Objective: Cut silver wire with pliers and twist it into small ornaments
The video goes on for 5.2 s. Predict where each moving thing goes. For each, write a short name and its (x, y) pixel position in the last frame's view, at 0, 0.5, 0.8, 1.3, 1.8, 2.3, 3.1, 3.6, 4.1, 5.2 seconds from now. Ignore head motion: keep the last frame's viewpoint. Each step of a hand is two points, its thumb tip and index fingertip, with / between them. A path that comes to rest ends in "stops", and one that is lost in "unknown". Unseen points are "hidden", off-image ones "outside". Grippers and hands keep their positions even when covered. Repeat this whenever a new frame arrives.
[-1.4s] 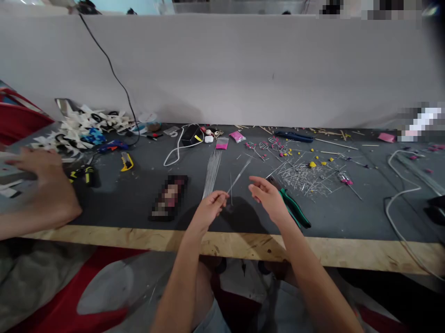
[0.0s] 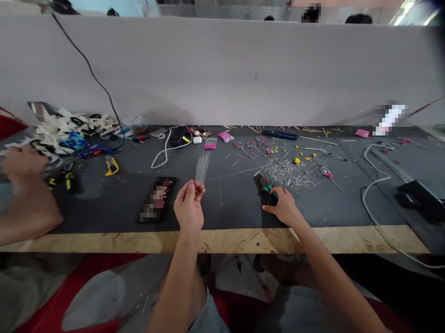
green-handled pliers: (269, 195) (261, 208) (254, 201) (250, 195) (246, 197) (233, 198) (238, 196) (243, 196) stops
long silver wire: (233, 174) (234, 170) (238, 169) (240, 176) (244, 177) (236, 172) (246, 181) stops
left hand: (194, 185)/(193, 182) (196, 184)/(196, 182) (199, 183)/(200, 181) (204, 183)/(205, 182) (213, 187)/(215, 186) (215, 185)/(217, 185) (221, 187)/(223, 186) (226, 188)/(228, 186) (228, 186)/(230, 184) (225, 189)/(227, 188)
right hand: (265, 206)/(269, 194) (263, 221)/(257, 214) (256, 221)/(248, 207) (249, 212)/(245, 202) (246, 212)/(243, 210) (235, 212)/(231, 208) (244, 214)/(238, 207) (242, 211)/(243, 199) (243, 211)/(241, 202) (243, 214)/(240, 211)

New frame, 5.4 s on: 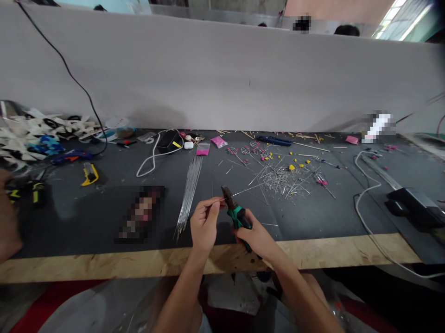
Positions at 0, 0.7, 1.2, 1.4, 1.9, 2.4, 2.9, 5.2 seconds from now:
green-handled pliers: (238, 216) (238, 221) (248, 220) (280, 205) (282, 205) (288, 207) stops
long silver wire: (241, 191) (225, 199) (220, 196) (211, 198) (223, 203) (233, 223) (229, 210) (260, 203)
left hand: (217, 203)/(220, 201) (216, 204)/(219, 201) (207, 204)/(210, 201) (200, 203)/(203, 202) (208, 208)/(210, 209) (237, 228)/(239, 232) (225, 213)/(228, 209) unknown
right hand: (237, 231)/(235, 223) (235, 232)/(236, 230) (247, 225)/(241, 219) (270, 210)/(267, 208) (280, 213)/(280, 201) (254, 213)/(251, 218) (260, 201)/(256, 202) (265, 197)/(261, 198)

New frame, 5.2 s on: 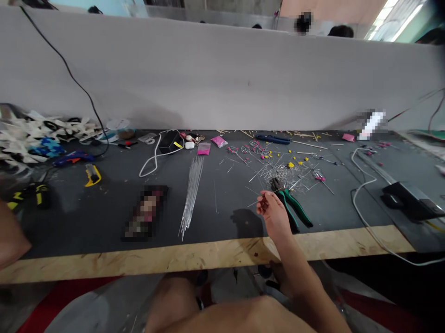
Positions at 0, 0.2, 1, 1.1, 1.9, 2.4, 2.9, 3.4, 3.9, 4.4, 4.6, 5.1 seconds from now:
long silver wire: (261, 199) (263, 199) (256, 206) (256, 205) (253, 210) (254, 213) (259, 214) (257, 213) (254, 213) (233, 220) (232, 218) (245, 195)
short silver wire: (216, 196) (216, 196) (216, 196) (216, 196) (215, 194) (221, 197) (223, 208) (224, 211) (223, 209) (234, 202) (232, 207) (232, 210)
right hand: (266, 193)/(262, 194) (266, 193)/(262, 194) (257, 196)/(253, 199) (256, 196)/(252, 200) (253, 202)/(249, 207) (254, 204)/(250, 208) (259, 204)/(255, 208) (256, 204)/(253, 208) (253, 205)/(249, 209) (231, 216)/(228, 223) (230, 212)/(228, 218) (237, 205)/(234, 210)

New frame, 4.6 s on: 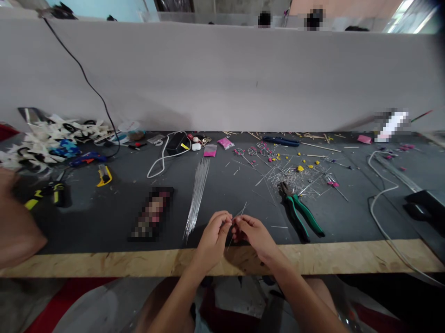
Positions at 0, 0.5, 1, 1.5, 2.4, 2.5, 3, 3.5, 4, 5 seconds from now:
long silver wire: (238, 225) (251, 201) (252, 202) (257, 208) (253, 199) (251, 195) (254, 201) (263, 213) (267, 211) (264, 208)
left hand: (228, 222)/(233, 226) (238, 224)/(240, 220) (230, 216)/(231, 216) (237, 220)/(239, 221) (234, 218)/(235, 220) (231, 217)/(233, 217) (231, 218)/(233, 219) (238, 223)/(240, 224) (239, 226)/(242, 225) (236, 223)/(238, 227)
right hand: (236, 219)/(233, 225) (243, 212)/(240, 217) (240, 222)/(232, 222) (244, 220)/(239, 220) (249, 217)/(238, 218) (245, 219)/(238, 221) (242, 224)/(233, 222) (245, 222)/(240, 222) (247, 222)/(241, 222) (242, 226)/(239, 226)

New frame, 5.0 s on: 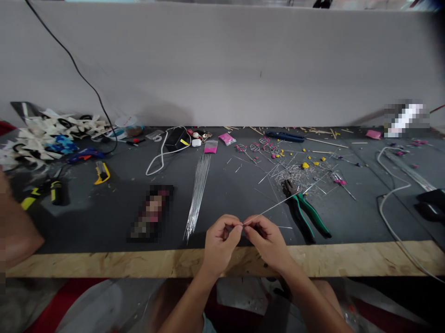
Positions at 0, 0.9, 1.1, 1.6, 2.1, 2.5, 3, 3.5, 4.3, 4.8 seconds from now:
long silver wire: (268, 209) (275, 244) (282, 268) (260, 251) (269, 237) (273, 259) (282, 242) (276, 242) (295, 286) (280, 221)
short silver wire: hidden hidden hidden (246, 243) (254, 260) hidden hidden hidden (255, 226) (228, 206)
left hand: (239, 225)/(240, 229) (243, 239)/(243, 242) (243, 251)/(251, 258) (226, 243)/(228, 248) (239, 242)/(240, 245) (249, 247)/(245, 247) (254, 260)/(248, 259) (252, 263)/(247, 261) (256, 262)/(252, 263) (245, 230)/(246, 234)
right hand: (245, 228)/(242, 227) (245, 240)/(246, 242) (250, 250)/(249, 256) (273, 236)/(267, 236) (263, 243)/(258, 237) (251, 254)/(247, 248) (256, 264)/(252, 266) (259, 263)/(258, 263) (253, 263)/(258, 253) (248, 236)/(248, 228)

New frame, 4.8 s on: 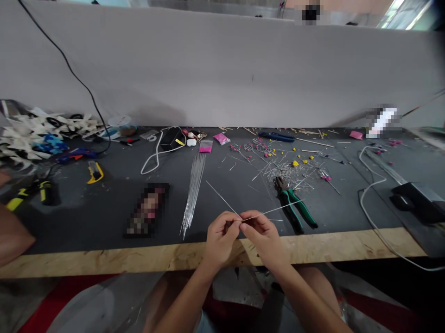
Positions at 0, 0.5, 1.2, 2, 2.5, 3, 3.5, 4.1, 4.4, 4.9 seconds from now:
long silver wire: (270, 211) (264, 208) (261, 206) (262, 208) (267, 221) (268, 221) (273, 223) (274, 222) (274, 218) (269, 211)
short silver wire: (222, 199) (222, 196) hidden hidden hidden (234, 204) (234, 199) (250, 200) (255, 197) (248, 198)
left hand: (239, 221)/(240, 224) (237, 219)/(239, 223) (237, 219)/(238, 223) (234, 220)/(237, 223) (236, 222)/(234, 224) (238, 223)/(243, 224) (239, 227)/(246, 229) stops

